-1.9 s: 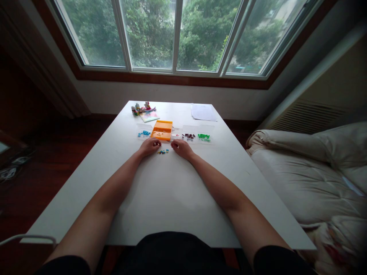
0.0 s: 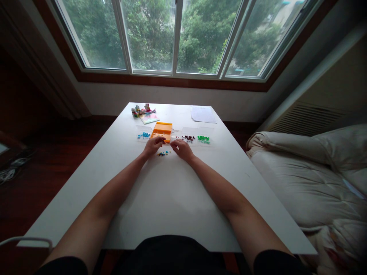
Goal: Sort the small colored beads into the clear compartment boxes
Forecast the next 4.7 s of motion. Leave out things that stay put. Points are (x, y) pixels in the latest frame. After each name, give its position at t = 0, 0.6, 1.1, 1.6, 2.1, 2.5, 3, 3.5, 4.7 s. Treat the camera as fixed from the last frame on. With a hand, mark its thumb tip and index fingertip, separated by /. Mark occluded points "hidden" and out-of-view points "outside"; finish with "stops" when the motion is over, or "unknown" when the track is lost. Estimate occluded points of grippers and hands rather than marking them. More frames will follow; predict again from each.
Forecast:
small dark bead: hidden (188, 160) (186, 157) (190, 137) hidden hidden hidden hidden hidden
left hand: (163, 143)/(166, 140) (165, 148)/(166, 148) (165, 149)/(166, 149) (165, 150)/(167, 150) (160, 145)/(164, 145) (153, 142)/(156, 142) (159, 145)/(161, 146) (165, 150)/(167, 149) (163, 148)/(164, 148)
right hand: (173, 146)/(171, 147) (183, 143)/(183, 144) (189, 159)/(187, 159) (191, 138)/(190, 135) (171, 152)/(170, 152) (170, 145)/(170, 145) (170, 137)/(168, 136) (173, 143)/(171, 143) (169, 152)/(167, 151)

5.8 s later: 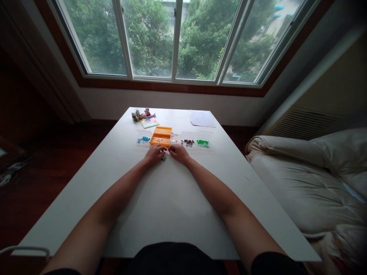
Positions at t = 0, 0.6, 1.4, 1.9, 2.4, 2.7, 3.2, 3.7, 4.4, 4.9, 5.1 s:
left hand: (164, 154)/(167, 151) (164, 154)/(166, 152) (164, 153)/(165, 153) (159, 147)/(159, 146) (142, 140)/(142, 138) (143, 140)/(143, 135) (158, 148)/(159, 148) (162, 153)/(163, 153) (144, 138)/(144, 136) (154, 148)/(154, 148) (156, 150)/(156, 149)

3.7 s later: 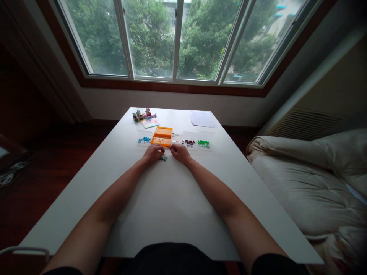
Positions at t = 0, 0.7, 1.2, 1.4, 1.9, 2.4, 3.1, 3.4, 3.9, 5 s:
left hand: (162, 153)/(164, 153) (145, 138)/(145, 136) (155, 148)/(155, 148) (157, 150)/(156, 150) (155, 145)/(156, 143) (155, 142)/(155, 137) (154, 152)/(154, 151) (157, 148)/(160, 147) (155, 148)/(156, 148) (155, 148)/(156, 149)

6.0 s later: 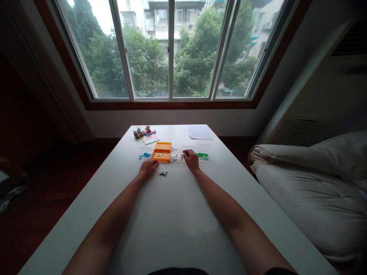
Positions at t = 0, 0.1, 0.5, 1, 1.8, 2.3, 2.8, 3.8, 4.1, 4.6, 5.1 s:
left hand: (158, 164)/(159, 165) (160, 164)/(160, 166) (159, 164)/(160, 166) (149, 157)/(152, 159) (156, 163)/(158, 164) (156, 168)/(160, 166) (158, 168)/(160, 168) (156, 165)/(159, 162) (156, 164)/(158, 162) stops
right hand: (185, 153)/(183, 153) (188, 152)/(186, 151) (171, 163)/(170, 162) (156, 182)/(150, 175) (160, 179)/(156, 169) (173, 162)/(171, 163) (172, 164)/(170, 165) stops

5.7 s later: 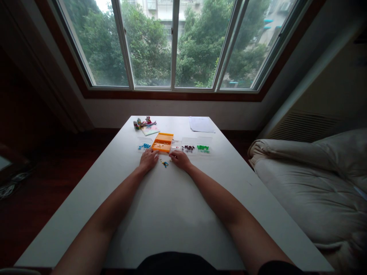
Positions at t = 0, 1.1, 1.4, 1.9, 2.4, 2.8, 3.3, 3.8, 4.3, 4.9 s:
left hand: (158, 156)/(159, 152) (160, 154)/(161, 152) (155, 153)/(155, 147) (156, 154)/(156, 148) (158, 156)/(161, 156) (162, 159)/(164, 158) (163, 161)/(165, 161) (162, 159)/(164, 160) stops
right hand: (171, 156)/(170, 157) (171, 156)/(170, 157) (177, 151)/(175, 152) (178, 153)/(177, 152) (176, 153)/(175, 154) (175, 154)/(173, 155) (181, 155)/(183, 158) (187, 173)/(187, 173) (188, 172)/(187, 170) (182, 165)/(182, 166)

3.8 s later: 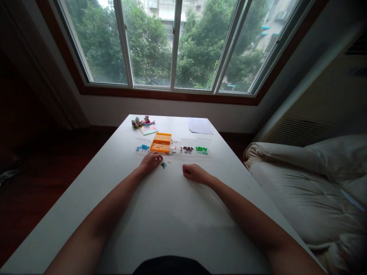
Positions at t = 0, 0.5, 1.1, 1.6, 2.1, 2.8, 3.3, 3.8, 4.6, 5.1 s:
left hand: (161, 160)/(162, 161) (161, 160)/(162, 161) (159, 160)/(160, 160) (158, 159)/(160, 158) (159, 159)/(160, 160) (161, 160)/(163, 159) (162, 158)/(164, 159) (162, 159)/(163, 160) (162, 158)/(163, 159) (158, 146)/(159, 147)
right hand: (186, 175)/(186, 175) (187, 174)/(185, 172) (181, 167)/(181, 167) (165, 159)/(165, 159) (168, 158)/(164, 158) stops

